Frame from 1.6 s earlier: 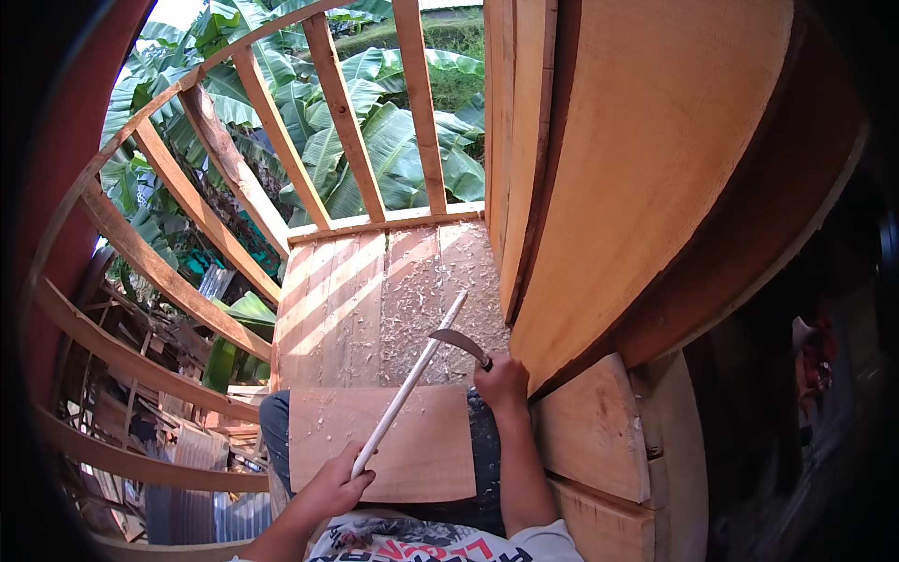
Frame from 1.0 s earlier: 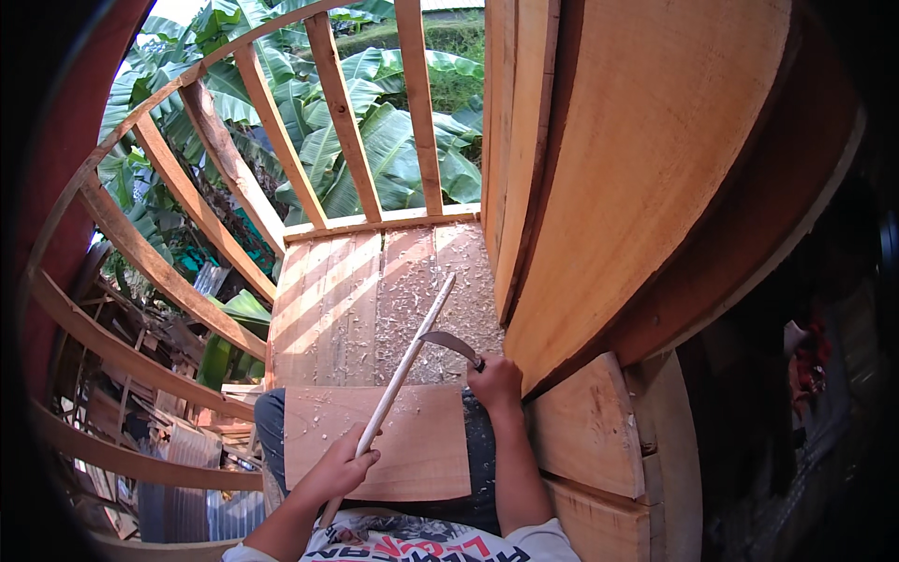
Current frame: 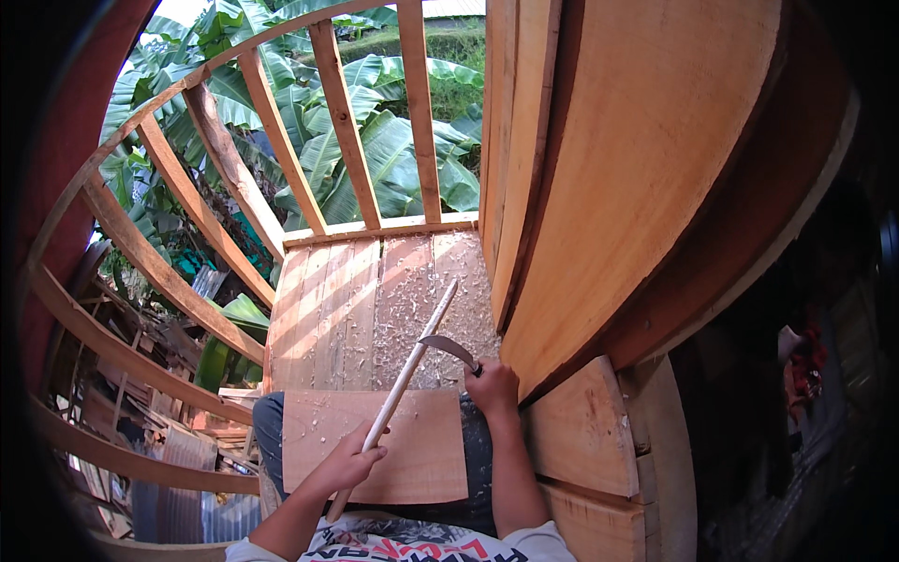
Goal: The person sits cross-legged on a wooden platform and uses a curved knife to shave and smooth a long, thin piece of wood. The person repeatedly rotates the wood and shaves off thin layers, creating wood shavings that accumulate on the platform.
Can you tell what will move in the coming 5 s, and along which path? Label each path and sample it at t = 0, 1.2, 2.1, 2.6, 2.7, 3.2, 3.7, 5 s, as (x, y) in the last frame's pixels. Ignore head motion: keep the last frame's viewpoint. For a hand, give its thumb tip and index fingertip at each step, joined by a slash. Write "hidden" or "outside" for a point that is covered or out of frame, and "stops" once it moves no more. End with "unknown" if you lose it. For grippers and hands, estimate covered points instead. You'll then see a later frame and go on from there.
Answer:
long pale wooden stick: (396, 392) (400, 385) (416, 387) (395, 390) (393, 390) (388, 377) (394, 383) (401, 389)
curved knife with wooden handle: (459, 351) (461, 353) (441, 369) (438, 349) (415, 387) (403, 384) (390, 391) (372, 423)
left hand: (386, 451)/(385, 433) (394, 442)/(395, 427) (399, 455)/(400, 435) (374, 470)/(376, 449) (371, 470)/(374, 448) (357, 468)/(362, 444) (349, 477)/(354, 454) (340, 482)/(351, 458)
right hand: (467, 368)/(478, 373) (464, 365)/(480, 375) (437, 376)/(465, 385) (426, 366)/(449, 379) (420, 370)/(439, 381) (410, 371)/(439, 381) (397, 374)/(423, 386) (395, 393)/(418, 402)

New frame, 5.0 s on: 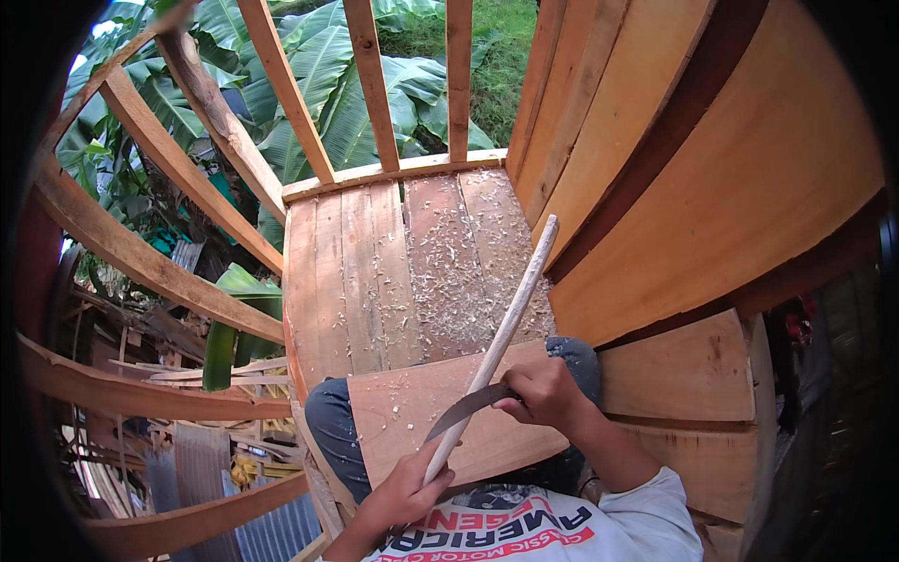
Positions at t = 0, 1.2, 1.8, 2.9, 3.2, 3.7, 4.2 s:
long pale wooden stick: (496, 351) (500, 349) (492, 347) (462, 345) (440, 368) (430, 413) (432, 422)
curved knife with wooden handle: (482, 399) (527, 361) (474, 410) (512, 303) (511, 359) (459, 440) (452, 435)
left hand: (448, 472)/(452, 442) (450, 479)/(454, 446) (441, 474)/(443, 440) (431, 464)/(424, 430) (409, 466)/(390, 435) (397, 499)/(373, 476) (408, 511)/(382, 506)
right hand: (510, 361)/(525, 364) (513, 394)/(535, 385) (495, 385)/(522, 375) (508, 336)/(528, 342) (512, 391)/(525, 389) (478, 451)/(490, 439) (466, 441)/(490, 432)

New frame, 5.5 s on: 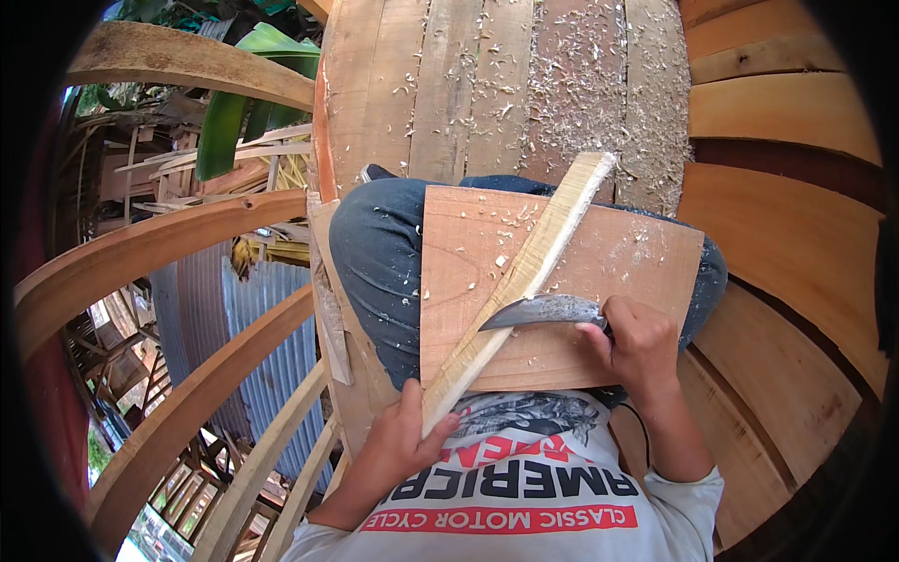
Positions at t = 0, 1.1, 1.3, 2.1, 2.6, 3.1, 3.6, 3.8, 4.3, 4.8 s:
long pale wooden stick: (515, 291) (519, 289) (523, 290) (531, 283) (532, 286) stops
curved knife with wooden handle: (560, 309) (537, 336) (574, 290) (543, 342) (558, 326) (583, 317) (639, 279) (568, 308) (567, 327) (566, 325)
right hand: (588, 314)/(621, 318) (566, 343)/(601, 341) (609, 298)/(638, 308) (573, 347)/(607, 346) (583, 338)/(616, 341) (593, 337)/(628, 341) (632, 312)/(661, 325) (596, 323)/(629, 331) (587, 335)/(626, 338) (579, 338)/(615, 339)

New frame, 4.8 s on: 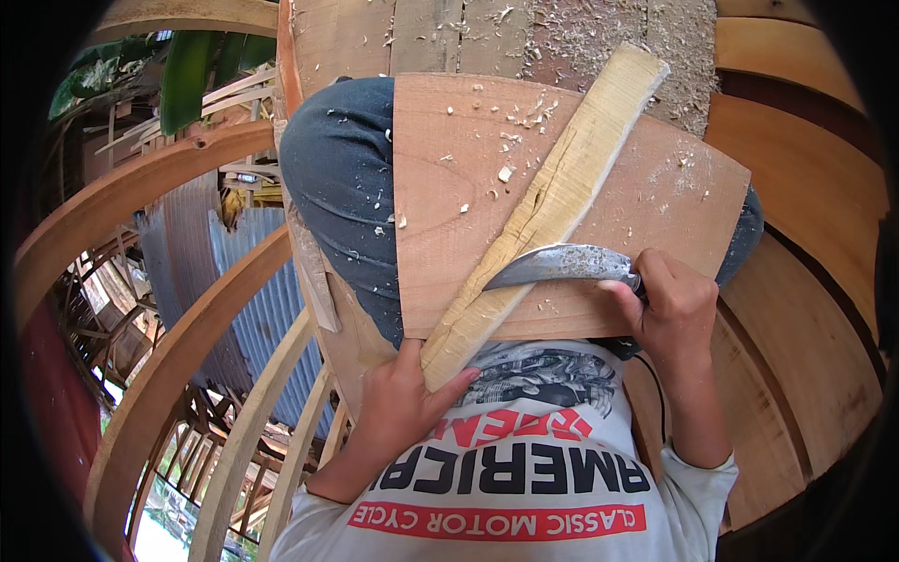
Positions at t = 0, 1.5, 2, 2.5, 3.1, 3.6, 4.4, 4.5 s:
curved knife with wooden handle: (586, 263) (631, 249) (748, 152) (706, 166) (592, 275) (704, 174) (580, 259) (607, 236)
left hand: (473, 375)/(429, 344) (465, 371)/(417, 344) (465, 374)/(416, 344) (465, 376)/(427, 348) (471, 375)/(443, 343) (471, 374)/(446, 348) (478, 374)/(455, 346) (478, 374)/(454, 346)
right hand: (603, 280)/(645, 282) (640, 272)/(685, 285) (730, 192)/(742, 224) (696, 210)/(726, 240) (608, 287)/(665, 287) (681, 220)/(717, 249) (595, 275)/(655, 277) (620, 251)/(674, 260)

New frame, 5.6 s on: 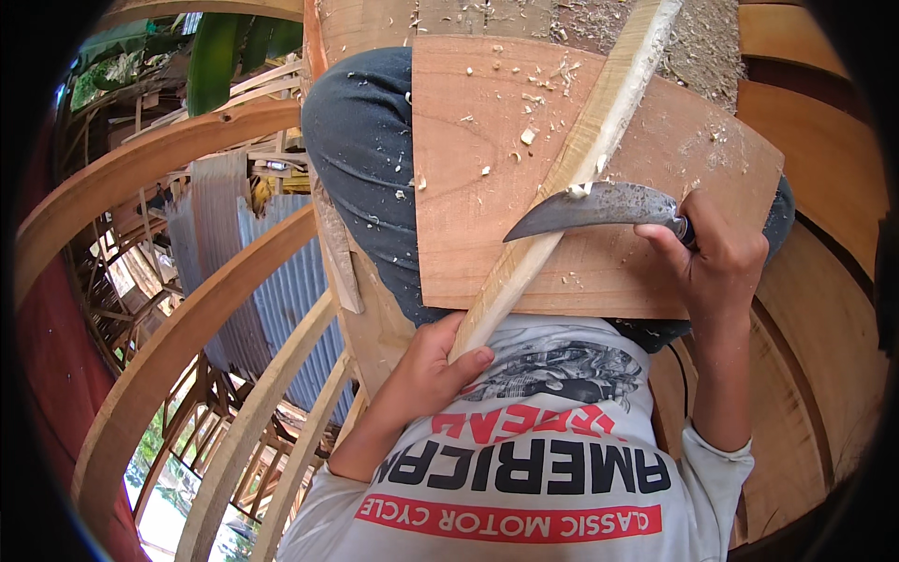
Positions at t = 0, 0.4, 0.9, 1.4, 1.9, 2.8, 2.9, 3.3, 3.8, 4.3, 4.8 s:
long pale wooden stick: (573, 174) (586, 181) (592, 186) (588, 186) (591, 191) (589, 181) (591, 180) (600, 185) (601, 190) (599, 191) (611, 195)
curved knife with wooden handle: (622, 204) (588, 242) (575, 263) (581, 260) (626, 203) (604, 215) (561, 279) (618, 211) (577, 287) (584, 266) (625, 215)
left hand: (494, 351)/(487, 334) (493, 350)/(488, 338) (497, 350)/(492, 333) (499, 348)/(483, 351) (499, 351)/(481, 353) (477, 352)/(476, 351) (478, 351)/(471, 355) stops
right hand: (634, 231)/(689, 239) (622, 244)/(674, 245) (616, 249)/(673, 246) (614, 254)/(675, 253) (640, 225)/(691, 241) (639, 307)/(623, 298) (619, 323)/(611, 300) (648, 302)/(638, 292) (629, 328)/(632, 308) (630, 326)/(624, 310) (644, 284)/(661, 260)

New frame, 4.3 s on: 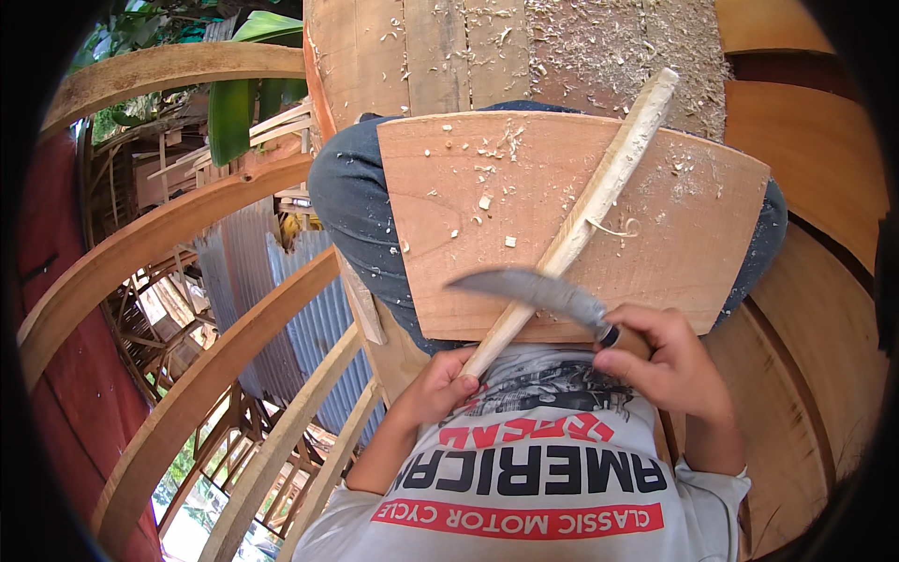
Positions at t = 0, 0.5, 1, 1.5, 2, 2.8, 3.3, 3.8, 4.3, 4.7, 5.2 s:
curved knife with wooden handle: (559, 298) (596, 247) (593, 255) (701, 194) (613, 231) (622, 221) (611, 233) (621, 231) (590, 267) (621, 217) (716, 185)
right hand: (604, 350)/(601, 335) (619, 310)/(634, 285) (612, 340)/(616, 318) (644, 293)/(671, 273) (625, 307)/(642, 287) (626, 307)/(640, 289) (623, 314)/(624, 302) (635, 320)/(622, 331) (609, 346)/(609, 345) (610, 336)/(597, 348) (660, 285)/(667, 289)

